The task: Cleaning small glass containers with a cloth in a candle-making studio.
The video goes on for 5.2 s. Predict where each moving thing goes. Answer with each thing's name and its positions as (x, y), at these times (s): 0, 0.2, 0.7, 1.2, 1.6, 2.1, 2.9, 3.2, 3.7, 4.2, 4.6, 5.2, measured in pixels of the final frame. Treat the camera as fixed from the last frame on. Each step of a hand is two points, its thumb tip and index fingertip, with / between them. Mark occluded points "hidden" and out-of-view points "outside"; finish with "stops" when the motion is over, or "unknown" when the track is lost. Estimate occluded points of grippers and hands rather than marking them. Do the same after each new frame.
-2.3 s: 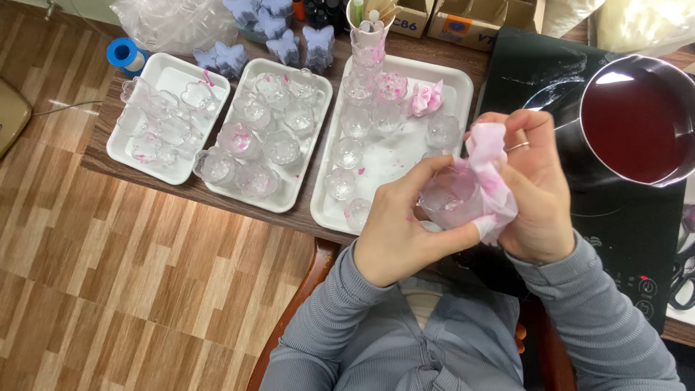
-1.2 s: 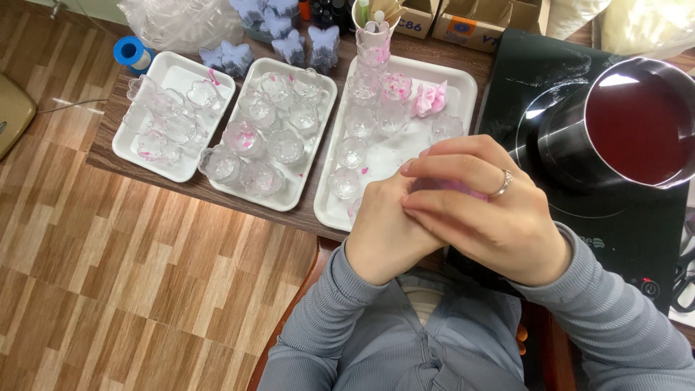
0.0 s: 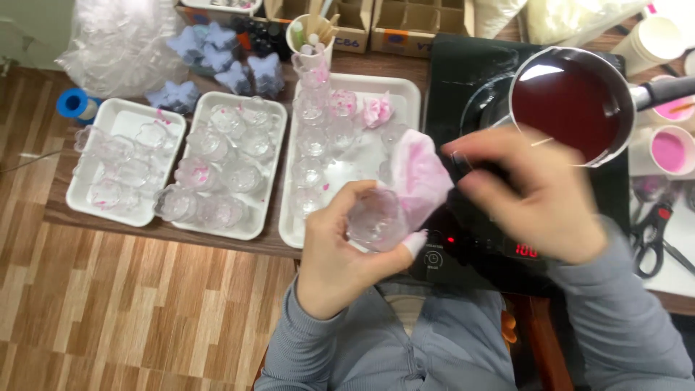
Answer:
small scalloped glass cup: (376, 218) (379, 215) (362, 195) (371, 200) (379, 205) (382, 204) (378, 191) (382, 207) (383, 198) (380, 203) (398, 195) (388, 195)
pink-stained wiping cloth: (419, 177) (389, 181) (424, 168) (382, 198) (410, 202) (423, 197) (434, 175) (410, 188) (440, 166) (412, 190) (424, 180) (452, 175)
left hand: (415, 243)/(385, 190) (418, 241)/(392, 189) (389, 211)/(350, 163) (393, 204)/(357, 170) (398, 239)/(385, 168) (393, 223)/(393, 165) (396, 218)/(355, 164) (391, 223)/(363, 174) (396, 222)/(358, 189) (378, 210)/(391, 184) (386, 208)/(408, 193) (375, 208)/(360, 160)
right hand: (468, 182)/(460, 150) (414, 231)/(390, 168) (442, 163)/(433, 135) (368, 213)/(380, 199) (399, 189)/(402, 193) (397, 223)/(403, 196) (449, 163)/(433, 152) (381, 199)/(392, 181) (459, 147)/(433, 151) (396, 225)/(402, 145) (445, 157)/(418, 154) (471, 151)/(450, 145)

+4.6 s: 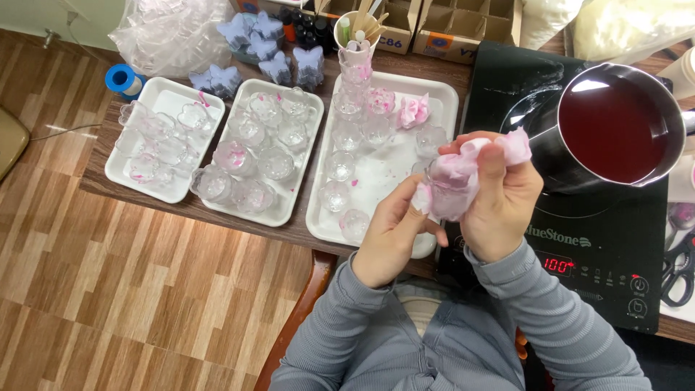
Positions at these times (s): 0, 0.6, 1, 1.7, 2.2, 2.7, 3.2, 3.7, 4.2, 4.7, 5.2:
small scalloped glass cup: (439, 185) (432, 183) (432, 178) (437, 195) (445, 189) (449, 196) (448, 195) (445, 192) (435, 194) (413, 186) (421, 183)
pink-stained wiping cloth: (469, 171) (499, 168) (481, 172) (505, 185) (495, 184) (513, 187) (495, 172) (490, 172) (478, 162) (479, 169) (451, 177)
left hand: (425, 196)/(446, 185) (420, 193)/(405, 147) (423, 195)/(415, 159) (436, 204)/(432, 158) (430, 204)/(435, 165) (443, 206)/(433, 171) (449, 227)/(432, 169) (463, 220)/(431, 156) (444, 221)/(425, 166) (410, 189)/(411, 163) (404, 180)/(418, 151)
right hand: (496, 149)/(464, 145) (523, 144)/(499, 138) (441, 194)/(465, 140) (468, 173)/(478, 168) (466, 205)/(470, 163) (485, 177)/(487, 169) (488, 196)/(465, 163) (497, 182)/(463, 148) (482, 156)/(452, 146) (493, 156)/(496, 133) (429, 208)/(447, 144)

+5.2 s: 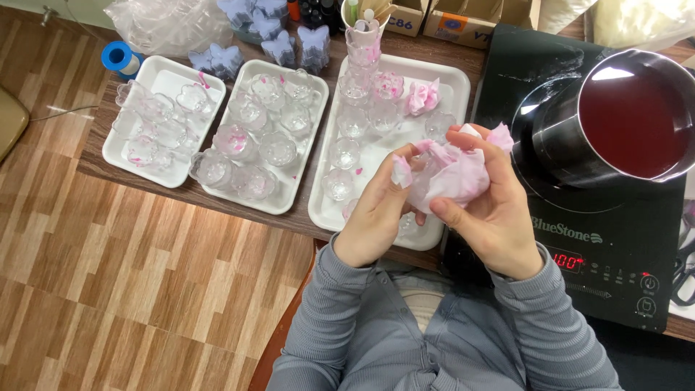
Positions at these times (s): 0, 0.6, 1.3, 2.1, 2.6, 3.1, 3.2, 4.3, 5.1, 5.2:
small scalloped glass cup: (426, 179) (435, 183) (439, 189) (435, 186) (439, 188) (438, 190) (436, 190) (439, 190) (440, 195) (443, 199)
pink-stained wiping cloth: (458, 174) (474, 178) (486, 178) (477, 181) (479, 176) (479, 178) (476, 179) (481, 180) (481, 182) (487, 182)
left hand: (409, 175)/(424, 145) (434, 205)/(430, 155) (448, 218)/(440, 159) (439, 216)/(429, 157) (447, 217)/(426, 158) (448, 219)/(425, 159) (445, 217)/(424, 159) (447, 218)/(427, 159) (447, 227)/(431, 167) (458, 231)/(436, 165)
right hand: (435, 206)/(455, 138) (460, 199)/(468, 149) (481, 180)/(470, 169) (458, 210)/(459, 161) (461, 206)/(459, 158) (464, 202)/(460, 160) (463, 202)/(460, 162) (468, 203)/(464, 166) (448, 206)/(462, 175) (456, 191)/(463, 176)

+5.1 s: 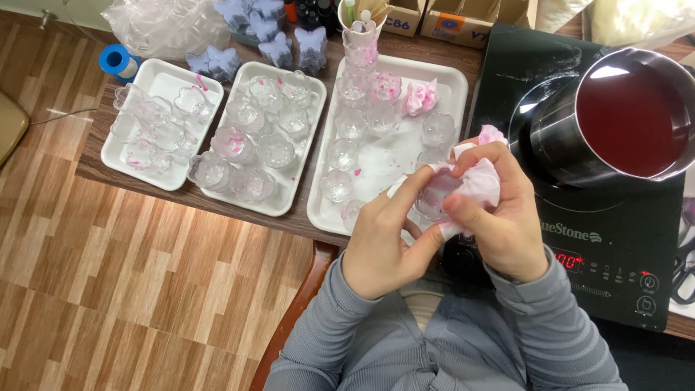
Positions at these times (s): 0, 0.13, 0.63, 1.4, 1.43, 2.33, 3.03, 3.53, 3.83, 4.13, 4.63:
small scalloped glass cup: (438, 195) (441, 199) (428, 191) (442, 206) (442, 205) (438, 198) (424, 201) (434, 225) (437, 235) (416, 185) (399, 178)
pink-stained wiping cloth: (479, 182) (485, 182) (468, 177) (491, 176) (491, 175) (492, 175) (476, 184) (476, 192) (481, 182) (497, 168) (499, 165)
left hand: (445, 227)/(428, 167) (457, 232)/(434, 165) (443, 220)/(414, 162) (455, 234)/(431, 171) (455, 232)/(431, 171) (437, 229)/(432, 165) (396, 182)/(424, 177) (412, 183)/(439, 208) (422, 191)/(445, 217) (406, 187)/(405, 149) (427, 188)/(395, 150)
right hand: (445, 206)/(460, 175) (454, 192)/(461, 176) (464, 201)/(453, 148) (470, 176)/(460, 181) (470, 173)/(460, 181) (477, 183)/(464, 167) (456, 182)/(452, 168) (446, 186)/(455, 179) (448, 184)/(453, 177) (485, 153)/(477, 150) (490, 151)/(483, 145)

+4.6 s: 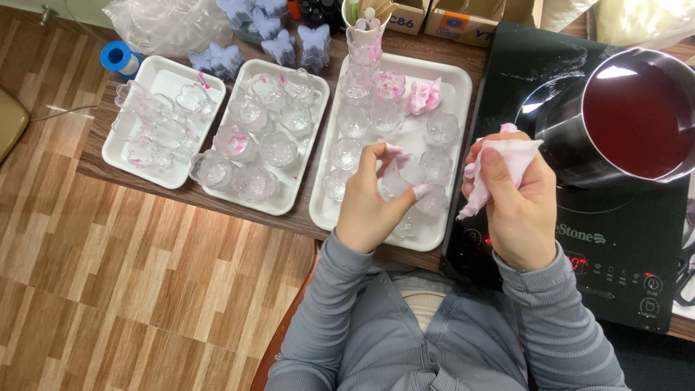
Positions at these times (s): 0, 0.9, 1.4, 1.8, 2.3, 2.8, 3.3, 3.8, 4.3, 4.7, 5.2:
pink-stained wiping cloth: (501, 166) (497, 168) (437, 174) (416, 175) (427, 177) (424, 174) (423, 188) (415, 179) (442, 187) (442, 174) (433, 167)
left hand: (427, 189)/(396, 150) (400, 190)/(403, 157) (397, 196)/(402, 180) (410, 204)/(392, 151) (385, 184)/(396, 169) (405, 195)/(346, 134) (398, 201)/(395, 165) (397, 157)/(403, 160) (389, 167)/(376, 144) (373, 238)/(369, 187) (362, 236)/(361, 203)
right hand: (492, 152)/(484, 146) (487, 154)/(479, 148) (445, 185)/(437, 143) (436, 208)/(431, 129) (441, 200)/(447, 170) (466, 159)/(465, 128) (447, 223)/(431, 132) (427, 190)/(430, 139) (465, 172)/(450, 148) (470, 161)/(458, 140) (459, 157)/(451, 138)

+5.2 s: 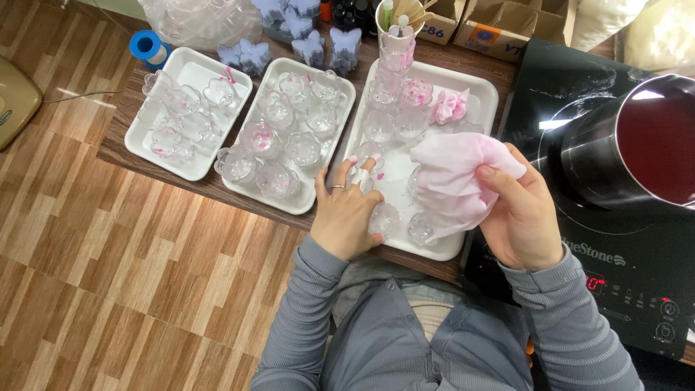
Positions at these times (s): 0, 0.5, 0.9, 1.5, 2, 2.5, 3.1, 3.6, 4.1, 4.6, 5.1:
pink-stained wiping cloth: (459, 176) (497, 172) (479, 180) (480, 198) (480, 199) (512, 186) (482, 207) (489, 203) (473, 219) (478, 222) (478, 226)
small scalloped glass cup: (382, 220) (405, 186) (430, 179) (434, 180) (442, 188) (435, 190) (432, 209) (447, 220) (437, 217) (446, 222) (441, 222)
left hand: (376, 239)/(378, 206) (403, 216)/(406, 162) (411, 186)/(428, 159) (414, 186)/(428, 156) (454, 208)/(426, 159) (435, 198)/(415, 172) (403, 176)/(433, 190) (422, 201)/(438, 194) (415, 201)/(431, 193) (423, 205)/(436, 197) (409, 190)/(438, 200)
right hand: (487, 168)/(479, 149) (521, 172)/(525, 165) (479, 189)/(497, 177) (477, 207)/(481, 174) (465, 204)/(485, 187) (526, 175)/(529, 166) (468, 215)/(471, 187) (480, 203)/(486, 182) (488, 207)/(469, 201) (460, 214)/(466, 196) (472, 211)/(480, 205)

